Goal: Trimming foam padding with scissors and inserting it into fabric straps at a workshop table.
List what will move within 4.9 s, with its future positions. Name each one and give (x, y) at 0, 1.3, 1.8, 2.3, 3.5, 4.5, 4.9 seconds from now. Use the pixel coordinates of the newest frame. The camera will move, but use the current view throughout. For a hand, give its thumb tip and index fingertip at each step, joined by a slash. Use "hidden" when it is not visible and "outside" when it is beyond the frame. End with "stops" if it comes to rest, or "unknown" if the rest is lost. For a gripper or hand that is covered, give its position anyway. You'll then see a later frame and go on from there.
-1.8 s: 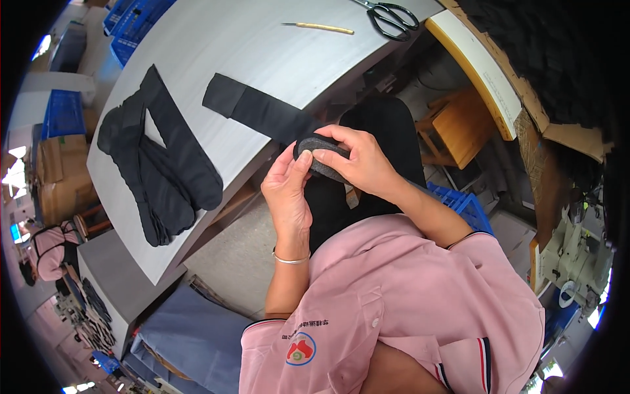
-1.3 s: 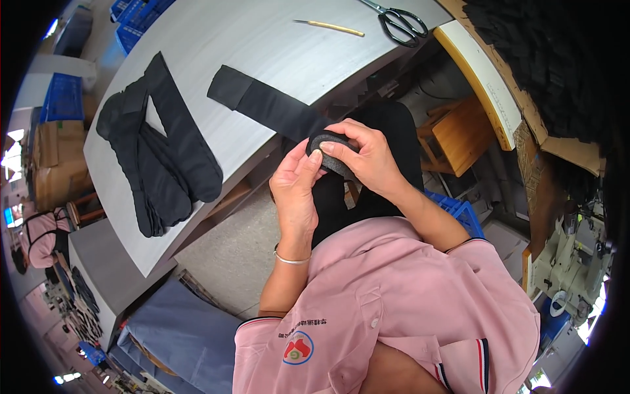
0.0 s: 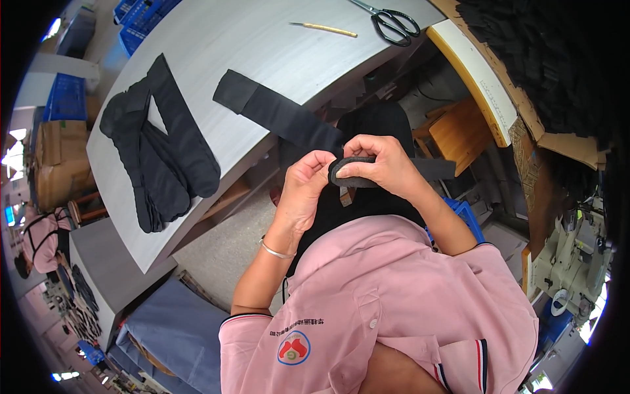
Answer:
gray foam padding strip: (352, 180) (349, 194) (358, 194) (394, 186) (376, 184) (385, 171) (355, 155)
black fabric strap sleeve: (279, 114) (298, 120) (296, 122) (299, 120) (292, 113) (299, 112) (274, 79)
left hand: (335, 163)/(336, 163) (324, 176)/(324, 175) (329, 173)/(330, 172) (340, 171)/(341, 172) (352, 166)/(348, 162) (321, 143)/(352, 148) (229, 61)/(234, 55)
right hand: (342, 170)/(352, 159) (337, 185)/(344, 178) (343, 183)/(351, 177) (348, 171)/(350, 161) (364, 166)/(364, 154) (365, 138)/(368, 133) (324, 113)/(327, 108)

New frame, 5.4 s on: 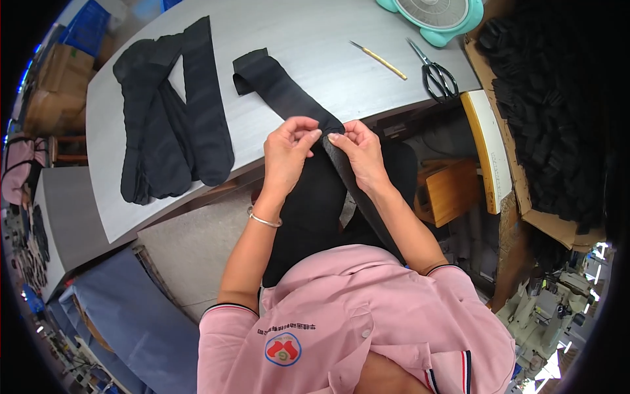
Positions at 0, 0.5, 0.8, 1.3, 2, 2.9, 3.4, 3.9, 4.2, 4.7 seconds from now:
gray foam padding strip: (348, 177) (350, 188) (357, 188) (354, 200) (358, 206) (363, 207) (357, 202) (357, 189) (353, 182) (355, 178)
black fabric strap sleeve: (283, 95) (280, 106) (281, 109) (278, 123) (279, 122) (295, 103) (292, 104) (294, 103) (295, 96) (298, 94)
left hand: (317, 130)/(315, 127) (331, 147)/(327, 144) (323, 153)/(323, 156) (335, 150)/(342, 147) (352, 158)/(358, 164) (353, 153)/(357, 158) (343, 148)/(356, 151) (349, 148)/(357, 151) (344, 146)/(357, 151) (350, 146)/(360, 150)
right hand: (332, 136)/(336, 132) (337, 141)/(341, 139) (343, 138)/(347, 137) (347, 156)/(350, 156) (345, 162)/(349, 154) (352, 159)/(358, 156) (351, 168)/(369, 146) (359, 194)/(350, 162) (353, 181)/(343, 151) (352, 172)/(345, 152)

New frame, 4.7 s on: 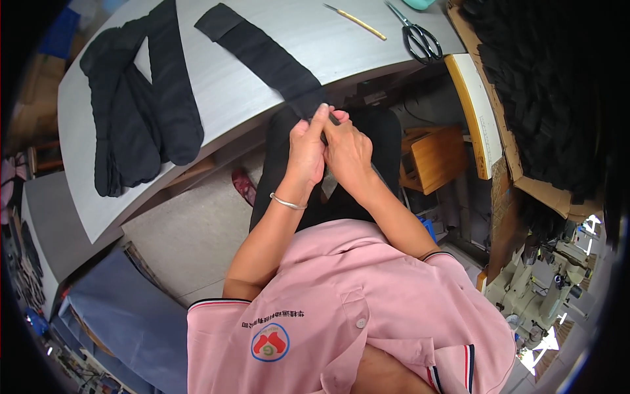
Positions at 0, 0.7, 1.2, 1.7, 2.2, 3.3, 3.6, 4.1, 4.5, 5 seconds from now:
gray foam padding strip: (335, 143) (332, 141) (346, 150) (336, 157) (334, 150) (367, 171) (353, 169) (381, 162) (371, 151) (349, 132)
black fabric strap sleeve: (268, 59) (281, 62) (277, 71) (273, 73) (275, 72) (278, 63) (265, 59) (216, 23) (220, 32) (220, 32)
left hand: (327, 109)/(338, 113) (320, 105)/(335, 109) (321, 107)/(332, 109) (312, 104)/(328, 106) (312, 105)/(332, 109) (311, 87)/(320, 91) (268, 62)/(295, 66) (237, 25)/(208, 29) (306, 89)/(296, 75) (325, 95)/(331, 91)
right hand: (331, 137)/(322, 116) (333, 137)/(328, 121) (344, 158)/(329, 126) (337, 161)/(326, 127) (331, 152)/(325, 131) (365, 199)/(376, 155) (347, 186)/(344, 150) (382, 178)/(372, 156) (379, 155)/(355, 145) (368, 159)/(349, 156)

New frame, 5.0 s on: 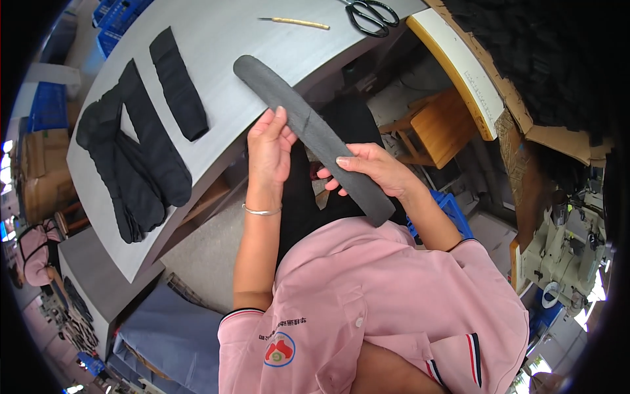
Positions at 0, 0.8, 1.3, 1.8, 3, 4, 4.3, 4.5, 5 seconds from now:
gray foam padding strip: (317, 136) (314, 153) (313, 161) (324, 197) (272, 118) (346, 111) (353, 119) (357, 122) (359, 127)
black-handled scissors: (362, 10) (362, 10) (362, 10) (362, 10) (357, 8) (384, 140) (380, 136) (383, 137) (384, 143)
left hand: (282, 108)/(289, 101) (289, 128)/(288, 119) (277, 142)/(285, 134) (268, 167)/(293, 146) (262, 108)/(263, 98) (335, 98)/(334, 88) (344, 107)/(343, 98) (349, 111)/(348, 103) (351, 114)/(352, 108)
right hand: (340, 158)/(325, 158) (350, 169)/(326, 181) (364, 202)/(343, 199) (372, 228)/(349, 228) (379, 22)/(377, 13) (370, 160)/(386, 130) (371, 162)/(388, 132) (370, 164)/(389, 135) (368, 168)/(388, 148)

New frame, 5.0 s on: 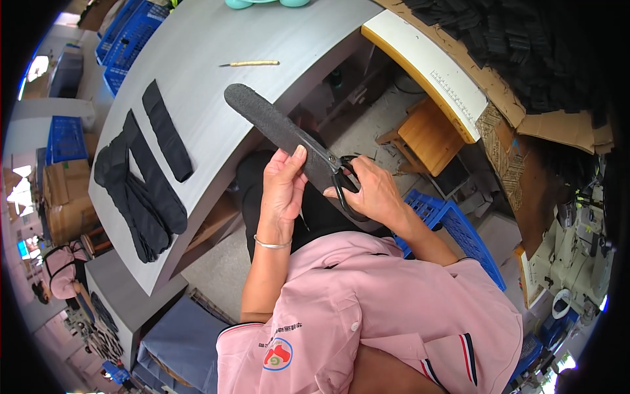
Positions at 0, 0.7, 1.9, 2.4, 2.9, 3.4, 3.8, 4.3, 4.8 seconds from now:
gray foam padding strip: (311, 158) (318, 158) (309, 161) (316, 167) (316, 169) (323, 171) (324, 172) (328, 177) (337, 182)
black-handled scissors: (338, 169) (342, 167) (335, 170) (337, 168) (335, 171) (337, 165) (336, 164) (337, 162) (345, 148)
left hand: (300, 148)/(304, 141) (313, 154)/(317, 146) (288, 130)/(286, 122) (299, 143)/(297, 135) (299, 145)/(299, 136) (308, 150)/(307, 142) (313, 150)/(312, 143) (317, 155)/(317, 147) (318, 161)/(323, 155)
right hand: (326, 195)/(351, 171) (333, 190)/(355, 165) (328, 194)/(351, 180) (329, 192)/(352, 171) (327, 194)/(351, 179) (328, 190)/(351, 170) (329, 190)/(352, 172) (329, 188)/(352, 169) (335, 173)/(352, 163)

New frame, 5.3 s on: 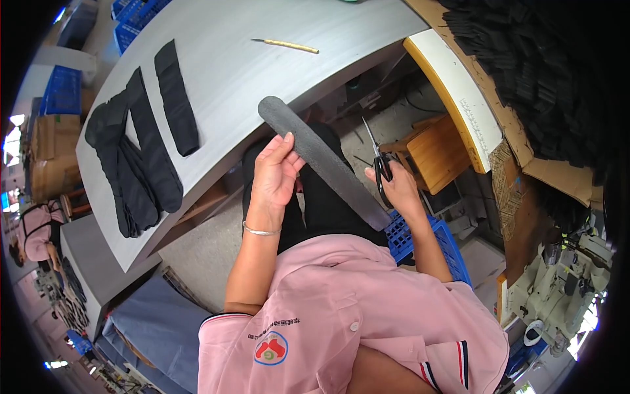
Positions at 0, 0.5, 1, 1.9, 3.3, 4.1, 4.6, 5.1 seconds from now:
gray foam padding strip: (327, 163) (318, 162) (309, 159) (299, 155) (331, 117) (326, 168) (327, 184) (321, 220)
black fabric strap sleeve: (175, 98) (175, 98) (175, 98) (175, 98) (175, 98) (216, 123) (212, 122) (220, 127)
black-handled scissors: (379, 160) (363, 165) (355, 143) (355, 28) stops
left hand: (287, 136)/(296, 130) (267, 132)/(280, 124) (288, 133)/(290, 124) (277, 139)/(281, 133) (222, 155)/(232, 152) (248, 149)/(264, 139) (232, 137)/(251, 130) (250, 135)/(266, 129)
right hand: (366, 173)/(382, 180) (352, 189)/(359, 177) (340, 163)/(344, 159) (261, 85)/(263, 80) (236, 98)/(233, 90) (273, 128)/(282, 109) (285, 159)/(291, 148) (282, 177)/(282, 175)

